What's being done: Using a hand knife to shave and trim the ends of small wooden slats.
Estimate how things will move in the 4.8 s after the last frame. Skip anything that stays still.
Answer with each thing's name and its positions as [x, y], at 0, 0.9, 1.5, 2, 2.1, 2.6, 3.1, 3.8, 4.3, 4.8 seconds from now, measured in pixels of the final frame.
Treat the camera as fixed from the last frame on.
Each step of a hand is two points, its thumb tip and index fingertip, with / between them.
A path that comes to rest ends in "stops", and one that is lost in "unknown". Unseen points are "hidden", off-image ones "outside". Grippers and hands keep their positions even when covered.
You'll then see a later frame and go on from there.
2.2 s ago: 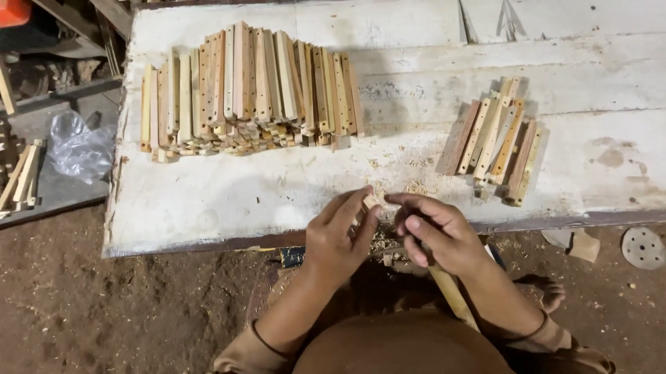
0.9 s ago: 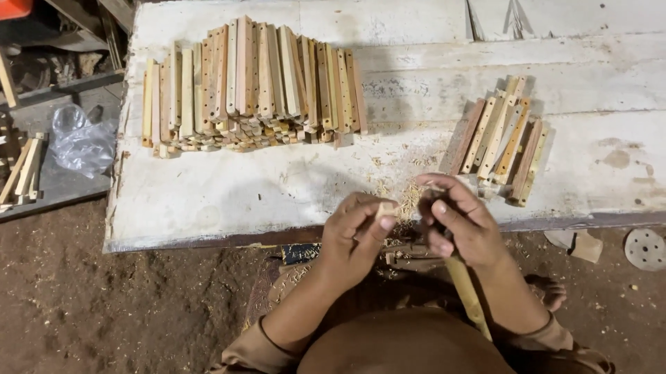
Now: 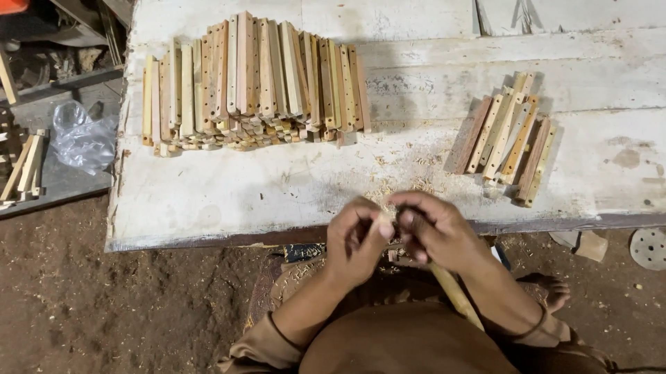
left hand: [385, 221]/[384, 220] [388, 215]/[381, 215] [385, 224]/[368, 219] [387, 229]/[382, 221] [373, 216]/[378, 214] [377, 222]/[372, 220] [379, 224]/[370, 224] [360, 243]/[372, 224] [392, 230]/[388, 214] [378, 218]/[376, 206]
right hand: [408, 212]/[387, 196] [402, 221]/[385, 199] [400, 232]/[383, 208] [419, 210]/[401, 188] [414, 214]/[393, 189] [399, 229]/[381, 206] [398, 226]/[381, 209] [414, 204]/[402, 189] [422, 207]/[405, 186] [400, 230]/[386, 202]

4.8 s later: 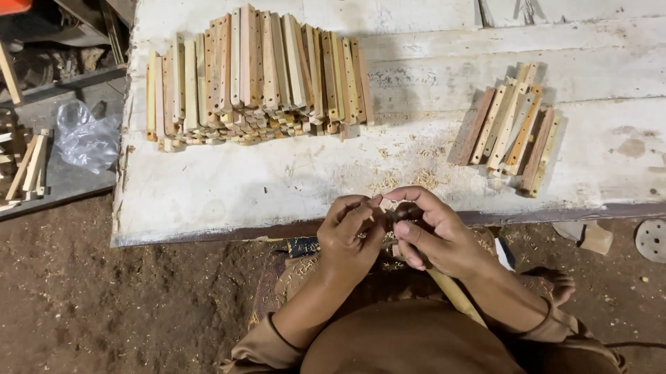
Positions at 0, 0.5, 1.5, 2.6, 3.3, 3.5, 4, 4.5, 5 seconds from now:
pale cream wooden slat: [386, 207] [385, 207] [379, 211] [376, 210] [373, 207] [374, 208] [373, 212] stops
left hand: [381, 213]/[378, 201] [389, 211]/[379, 198] [383, 218]/[374, 214] [375, 216]/[373, 211] [365, 206]/[381, 208] [362, 206]/[377, 209] [376, 216]/[373, 216] [380, 218]/[374, 217] [373, 211]/[382, 219]

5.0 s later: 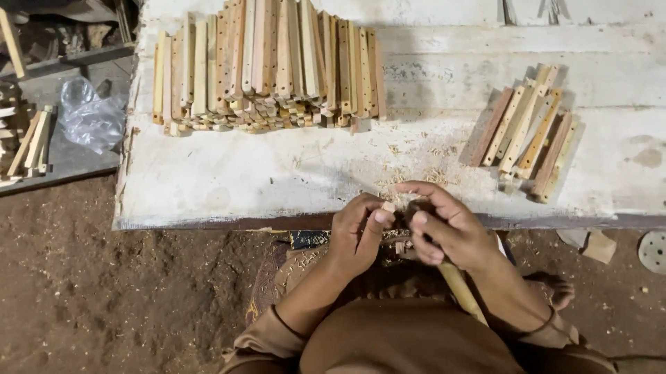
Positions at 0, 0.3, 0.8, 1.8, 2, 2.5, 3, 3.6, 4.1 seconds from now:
wooden-handled carving knife: [448, 271] [443, 270] [448, 217] [516, 217] [530, 259] [544, 264] [530, 264] [490, 269] [497, 260]
pale cream wooden slat: [387, 209] [390, 210] [383, 171] [314, 43] stops
reddish-brown wooden slat: [490, 126] [490, 126] [490, 126] [490, 126] [490, 126] [534, 126] [590, 139] [507, 180] [490, 196]
left hand: [382, 207]/[390, 215] [382, 210]/[392, 224] [382, 190]/[375, 165] [434, 155]/[420, 156] [494, 109]/[481, 112] [511, 112]/[493, 103] [482, 160]/[487, 144] [437, 186]/[445, 167] [443, 200]/[447, 184]
right hand: [417, 213]/[399, 185] [409, 212]/[390, 196] [392, 140]/[395, 107] [489, 136]/[477, 107] [530, 187]/[516, 162] [541, 188]/[523, 169] [516, 184]/[503, 161] [461, 197]/[448, 173] [477, 180]/[466, 160]

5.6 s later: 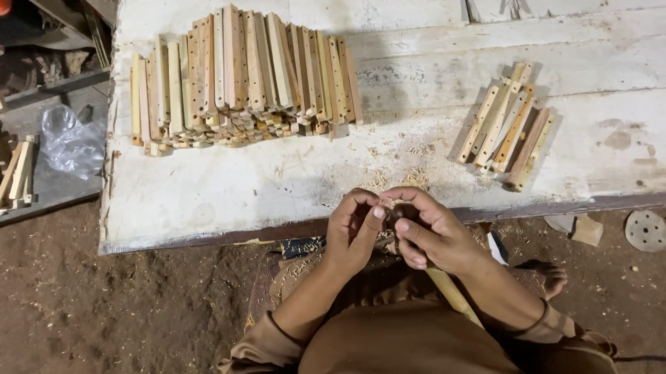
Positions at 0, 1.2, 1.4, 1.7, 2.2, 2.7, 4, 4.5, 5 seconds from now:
reddish-brown wooden slat: [382, 204] [378, 199] [383, 199] [374, 195] [373, 222] [368, 206] [368, 207] [358, 201] [384, 211]
left hand: [378, 208]/[380, 209] [377, 203]/[387, 196] [385, 208]/[386, 195] [380, 203]/[378, 189] [368, 200]/[369, 187] [377, 215]/[373, 211] [374, 213]/[370, 217] [327, 195]/[344, 184] [392, 232]/[388, 206]
right hand: [402, 221]/[388, 195] [410, 218]/[393, 190] [405, 216]/[393, 198] [414, 209]/[403, 192] [405, 212]/[394, 196] [392, 221]/[379, 196] [393, 220]/[379, 201] [402, 206]/[390, 193] [412, 198]/[398, 179]

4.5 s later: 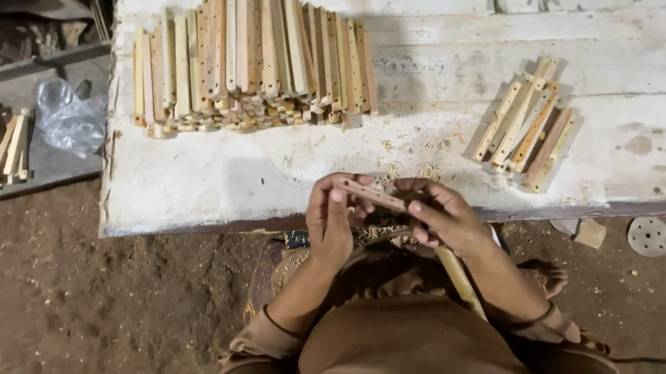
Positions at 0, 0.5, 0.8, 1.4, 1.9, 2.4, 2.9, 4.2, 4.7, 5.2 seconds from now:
wooden-handled carving knife: [451, 264] [456, 264] [448, 272] [461, 264] [442, 274] stops
reddish-brown wooden slat: [373, 194] [403, 206] [393, 196] [397, 202] [387, 202] [383, 203] [379, 195] [381, 200] stops
left hand: [336, 186]/[355, 174] [403, 226]/[399, 199] [394, 209]/[393, 193] [396, 212]/[398, 194] [389, 206]/[387, 212] [387, 206]/[384, 214] [365, 196]/[385, 193] [379, 200]/[389, 200] [382, 204]/[382, 212] [367, 199]/[387, 204]
right hand: [413, 199]/[400, 184] [425, 192]/[410, 170] [414, 211]/[400, 185] [425, 193]/[409, 172] [408, 218]/[391, 195] [404, 216]/[388, 197] [409, 211]/[392, 187] [406, 216]/[390, 189] [400, 212]/[385, 196] [406, 216]/[388, 189]

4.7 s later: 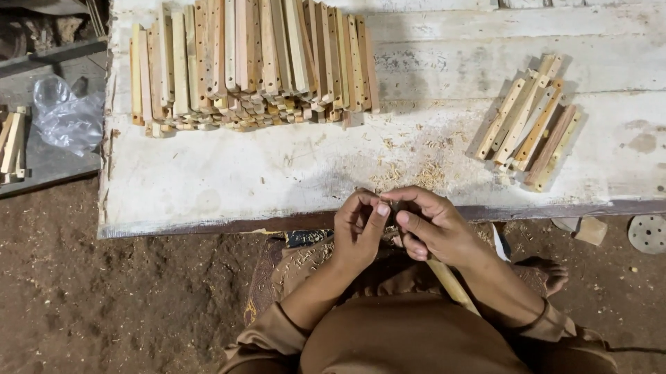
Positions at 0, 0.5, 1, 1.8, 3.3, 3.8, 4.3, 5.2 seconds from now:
wooden-handled carving knife: [440, 271] [443, 273] [457, 261] [391, 114] [555, 261] [557, 264] [503, 257] [465, 270]
reddish-brown wooden slat: [381, 203] [383, 201] [391, 210] [333, 57] [323, 47] stops
pale grayish wooden slat: [535, 116] [535, 116] [535, 116] [535, 116] [550, 111] [570, 76] [450, 177] [421, 183]
left hand: [384, 204]/[384, 212] [370, 198]/[389, 204] [380, 204]/[402, 217] [344, 109]/[340, 98] [546, 119]/[543, 110] [572, 88]/[566, 78] [446, 169]/[433, 152] [411, 188]/[409, 176]
right hand: [402, 212]/[387, 195] [409, 216]/[391, 189] [425, 196]/[410, 175] [330, 9]/outside [554, 190]/[550, 164] [577, 181]/[551, 161] [488, 177]/[470, 157] [433, 199]/[421, 172]

